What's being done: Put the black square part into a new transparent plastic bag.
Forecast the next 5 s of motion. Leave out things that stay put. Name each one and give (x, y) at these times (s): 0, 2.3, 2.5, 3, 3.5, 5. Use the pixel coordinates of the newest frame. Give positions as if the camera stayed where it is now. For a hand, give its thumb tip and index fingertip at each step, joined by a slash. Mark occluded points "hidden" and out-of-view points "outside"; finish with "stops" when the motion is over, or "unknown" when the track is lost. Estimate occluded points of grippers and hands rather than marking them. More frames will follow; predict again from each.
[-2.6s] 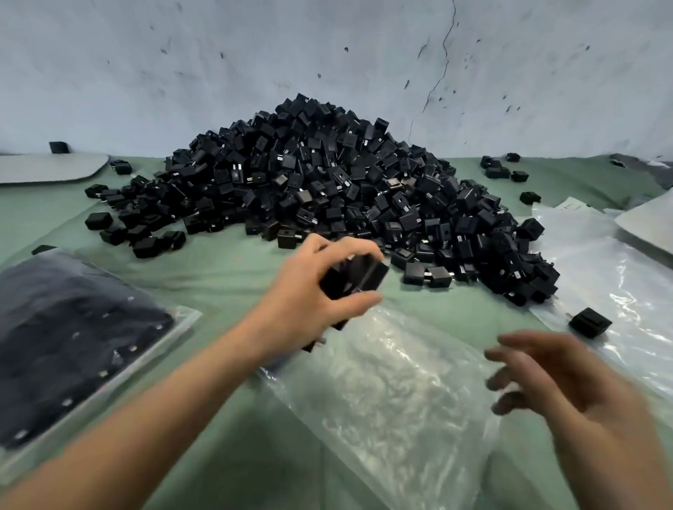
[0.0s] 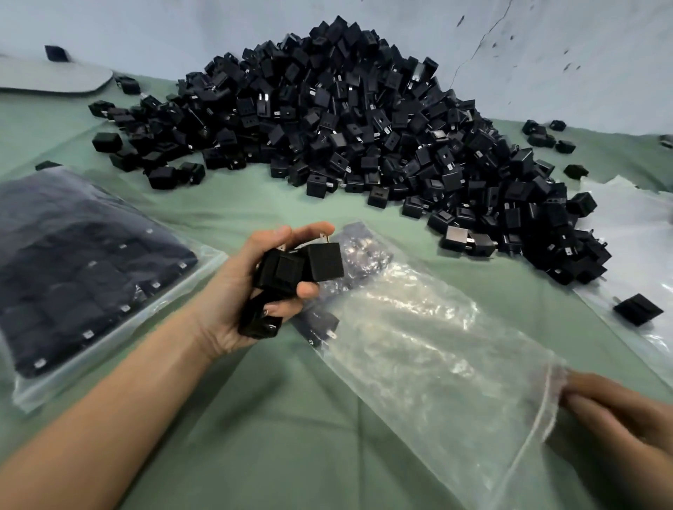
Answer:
handful of black chargers: hidden hidden hidden (294, 300) (314, 290) (272, 256)
black plug charger: hidden hidden hidden hidden (334, 304) (597, 420)

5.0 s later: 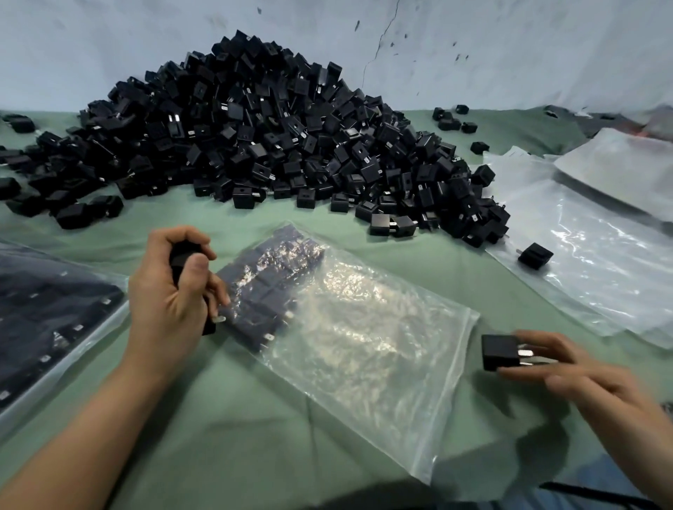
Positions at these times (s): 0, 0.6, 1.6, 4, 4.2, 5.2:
handful of black chargers: (189, 271) (188, 274) (219, 263) hidden hidden hidden
black plug charger: (502, 352) (313, 303) hidden hidden hidden hidden
left hand: (198, 244)/(206, 239) (192, 248)/(206, 241) (243, 262)/(218, 223) unknown
right hand: (533, 384)/(505, 382) (363, 352)/(328, 345) (362, 359)/(341, 315) unknown

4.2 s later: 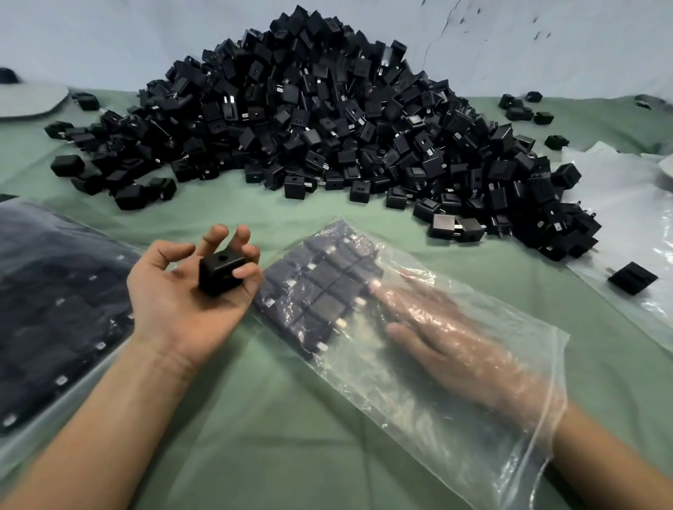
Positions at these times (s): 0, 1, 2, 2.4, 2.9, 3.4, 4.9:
clear zip bag: hidden (428, 373) (428, 373) (428, 373) (422, 362) (425, 357) (414, 337)
black plug charger: hidden (390, 338) (487, 364) (576, 419) (450, 313) (411, 279) hidden

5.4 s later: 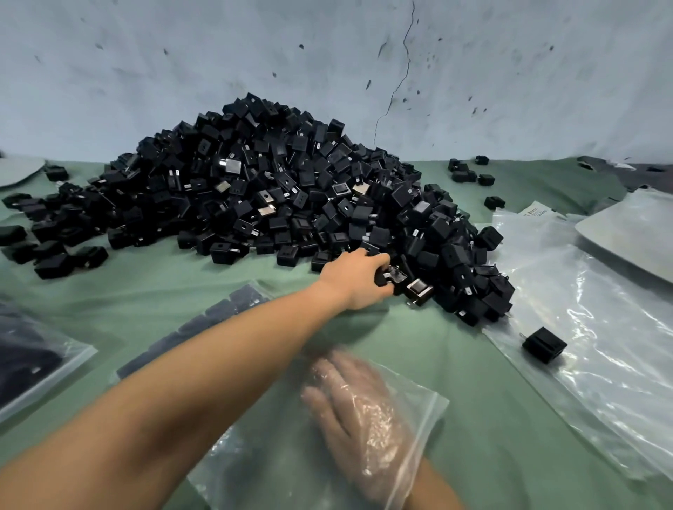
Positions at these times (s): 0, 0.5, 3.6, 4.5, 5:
handful of black chargers: (376, 273) (276, 292) hidden (76, 422) (77, 409)
black plug charger: hidden hidden hidden (419, 442) (444, 453)
black plug charger: hidden hidden hidden (105, 424) (102, 404)
left hand: (393, 280)/(385, 265) (304, 290)/(298, 295) unknown

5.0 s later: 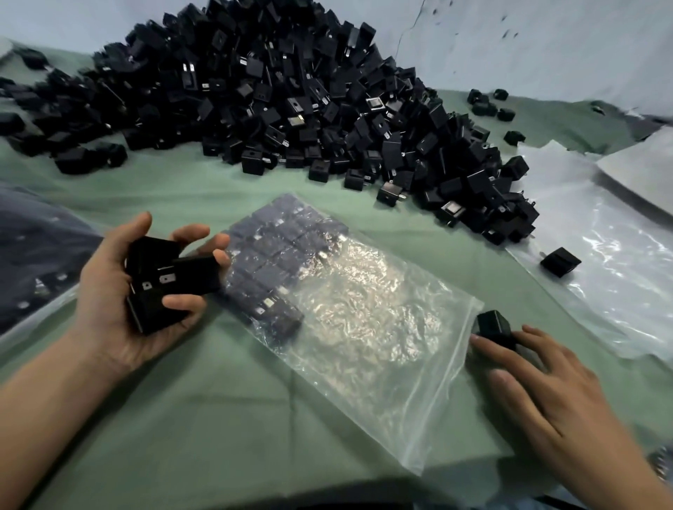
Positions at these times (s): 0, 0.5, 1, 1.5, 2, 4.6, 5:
clear zip bag: (352, 315) (352, 315) (346, 314) (346, 315) (332, 302) (330, 295) (330, 295)
handful of black chargers: (166, 282) (166, 281) (165, 282) (164, 281) (155, 278) (166, 285) (329, 341)
black plug charger: (494, 329) (489, 340) (439, 353) (437, 361) (413, 341) (304, 296) (304, 296)
black plug charger: (196, 276) (196, 275) (197, 275) (196, 274) (187, 268) (198, 278) (372, 326)
left hand: (152, 217)/(202, 231) (150, 215)/(200, 233) (154, 217)/(202, 235) (155, 217)/(202, 235) (143, 213)/(193, 230) (160, 211)/(201, 252) (333, 241)/(359, 299)
right hand: (497, 369)/(466, 338) (484, 362)/(467, 336) (439, 386)/(414, 362) (431, 389)/(414, 378) (411, 354)/(387, 315) (448, 360)/(427, 362) (408, 344)/(420, 332)

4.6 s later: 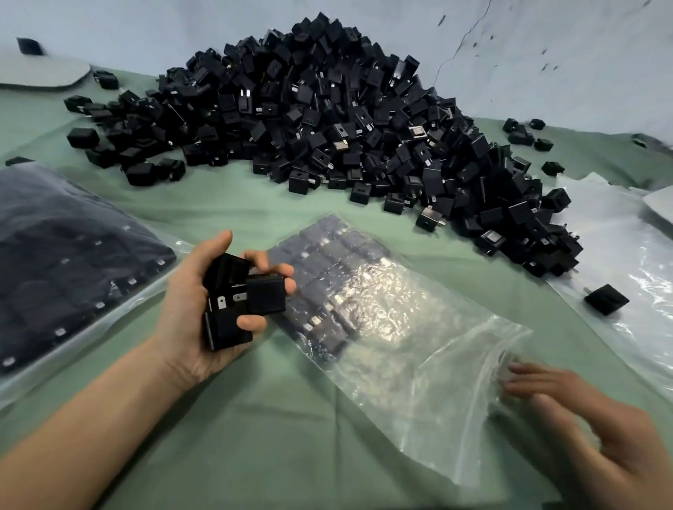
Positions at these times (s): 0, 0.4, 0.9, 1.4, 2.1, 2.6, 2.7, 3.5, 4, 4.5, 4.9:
clear zip bag: (389, 331) (389, 331) (389, 331) (389, 331) (404, 341) (403, 327) (406, 326) (396, 327) (401, 328) (407, 335) (407, 338)
handful of black chargers: (238, 299) (397, 367) (440, 392) (319, 269) (205, 256) (324, 289) (332, 298) hidden hidden (491, 335) (521, 341)
black plug charger: (265, 294) (422, 349) (450, 350) (566, 375) (474, 381) (444, 360) (444, 362) hidden hidden (379, 298) (379, 298)
left hand: (240, 232)/(267, 270) (405, 272)/(427, 328) (475, 300)/(481, 316) (343, 193)/(342, 214) (174, 194)/(196, 225) (344, 295)/(361, 292) (347, 301)/(359, 296) (523, 376)/(506, 373) (534, 386)/(527, 382) (520, 366)/(525, 332) (549, 377)/(541, 291)
right hand: (498, 394)/(473, 394) (474, 376)/(486, 366) (476, 392)/(494, 307) (569, 373)/(600, 371) (500, 402)/(493, 409) (471, 384)/(448, 383) (481, 383)/(456, 384) (487, 408)/(455, 405) unknown

